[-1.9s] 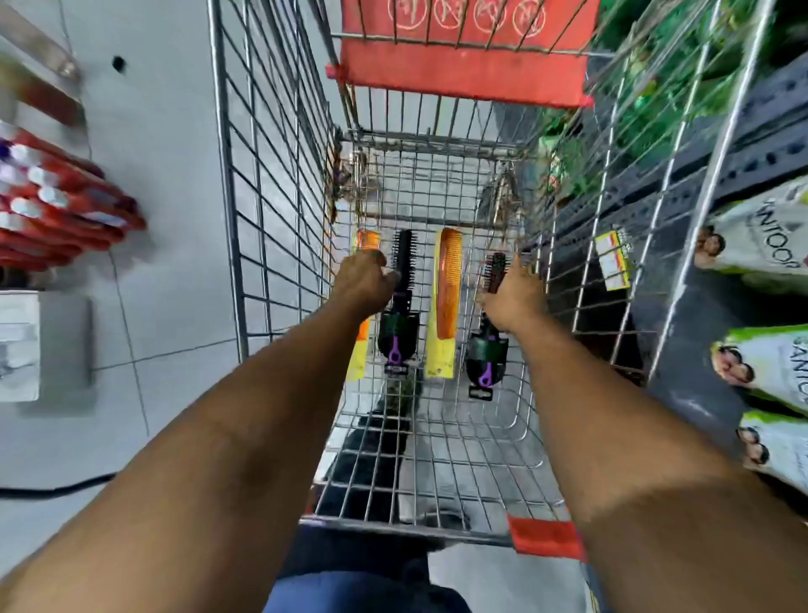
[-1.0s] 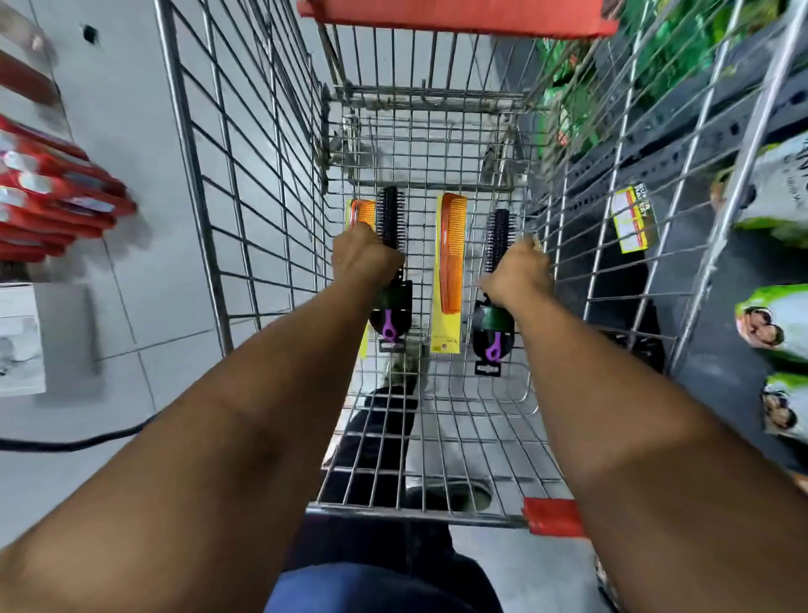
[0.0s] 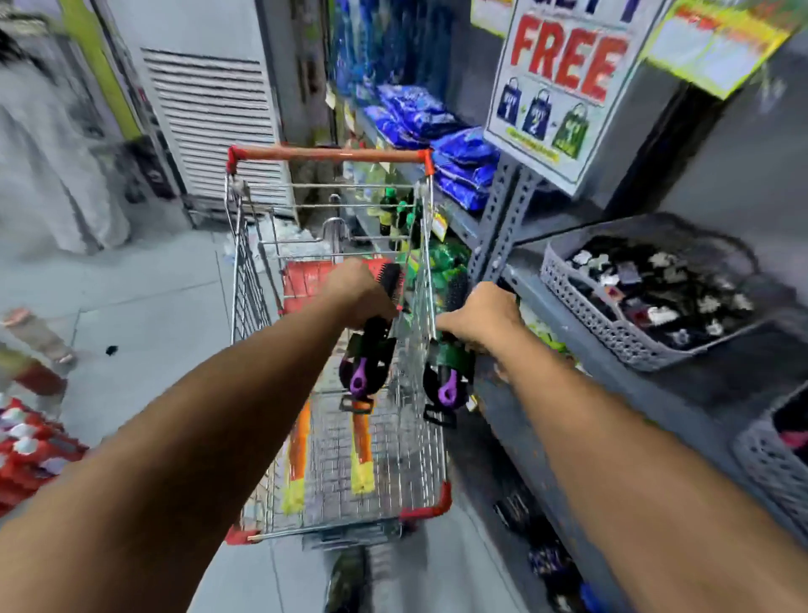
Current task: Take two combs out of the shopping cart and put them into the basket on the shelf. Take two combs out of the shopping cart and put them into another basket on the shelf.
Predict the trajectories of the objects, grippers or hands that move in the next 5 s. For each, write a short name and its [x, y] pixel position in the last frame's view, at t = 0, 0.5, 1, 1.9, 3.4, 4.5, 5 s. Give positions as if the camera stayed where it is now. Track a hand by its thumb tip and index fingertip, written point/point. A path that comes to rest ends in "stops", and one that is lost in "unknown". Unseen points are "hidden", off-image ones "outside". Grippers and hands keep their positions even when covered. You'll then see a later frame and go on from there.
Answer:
black hairbrush with purple handle: [372, 335] [626, 356] outside outside outside hidden hidden
black hairbrush with purple handle: [452, 344] [778, 424] outside outside outside hidden hidden
left hand: [395, 318]/[377, 308] [655, 340]/[628, 323] outside outside outside [570, 293]/[577, 233] [340, 308]/[332, 271]
right hand: [442, 319]/[476, 320] [744, 379]/[799, 397] outside outside outside [714, 342]/[741, 325] [431, 320]/[449, 279]

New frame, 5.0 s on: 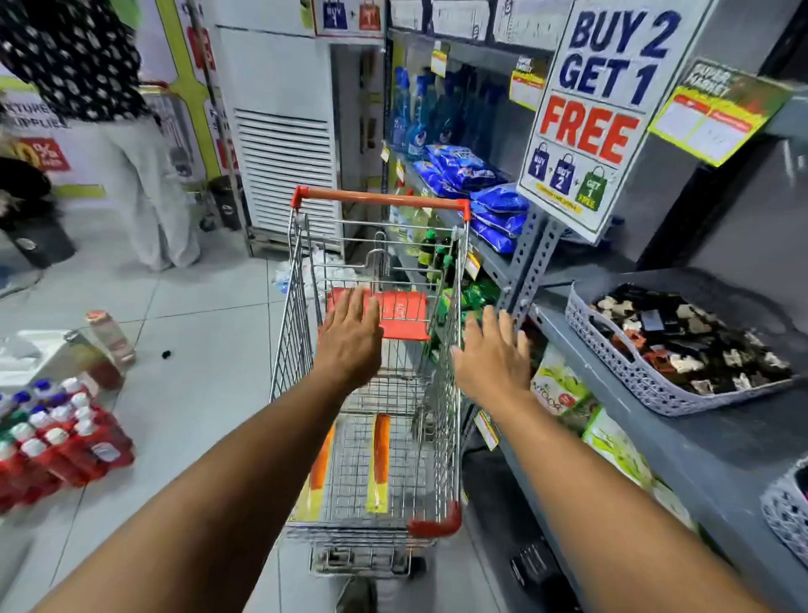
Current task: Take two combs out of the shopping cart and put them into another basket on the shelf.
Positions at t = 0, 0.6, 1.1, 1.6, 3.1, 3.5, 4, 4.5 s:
orange comb on yellow card: [317, 468] [317, 468] [317, 468] [321, 457] [398, 385] [522, 379] outside outside
orange comb on yellow card: [380, 463] [380, 463] [380, 463] [381, 460] [444, 390] [593, 409] outside hidden
left hand: [372, 325]/[368, 293] [328, 400]/[329, 381] [321, 463]/[316, 454] [316, 459]/[308, 450] [395, 395]/[407, 379] [521, 395]/[542, 376] outside outside
right hand: [450, 343]/[469, 309] [403, 408]/[409, 397] [382, 457]/[398, 446] [374, 477]/[397, 468] [439, 402]/[436, 409] [590, 421]/[574, 415] outside outside

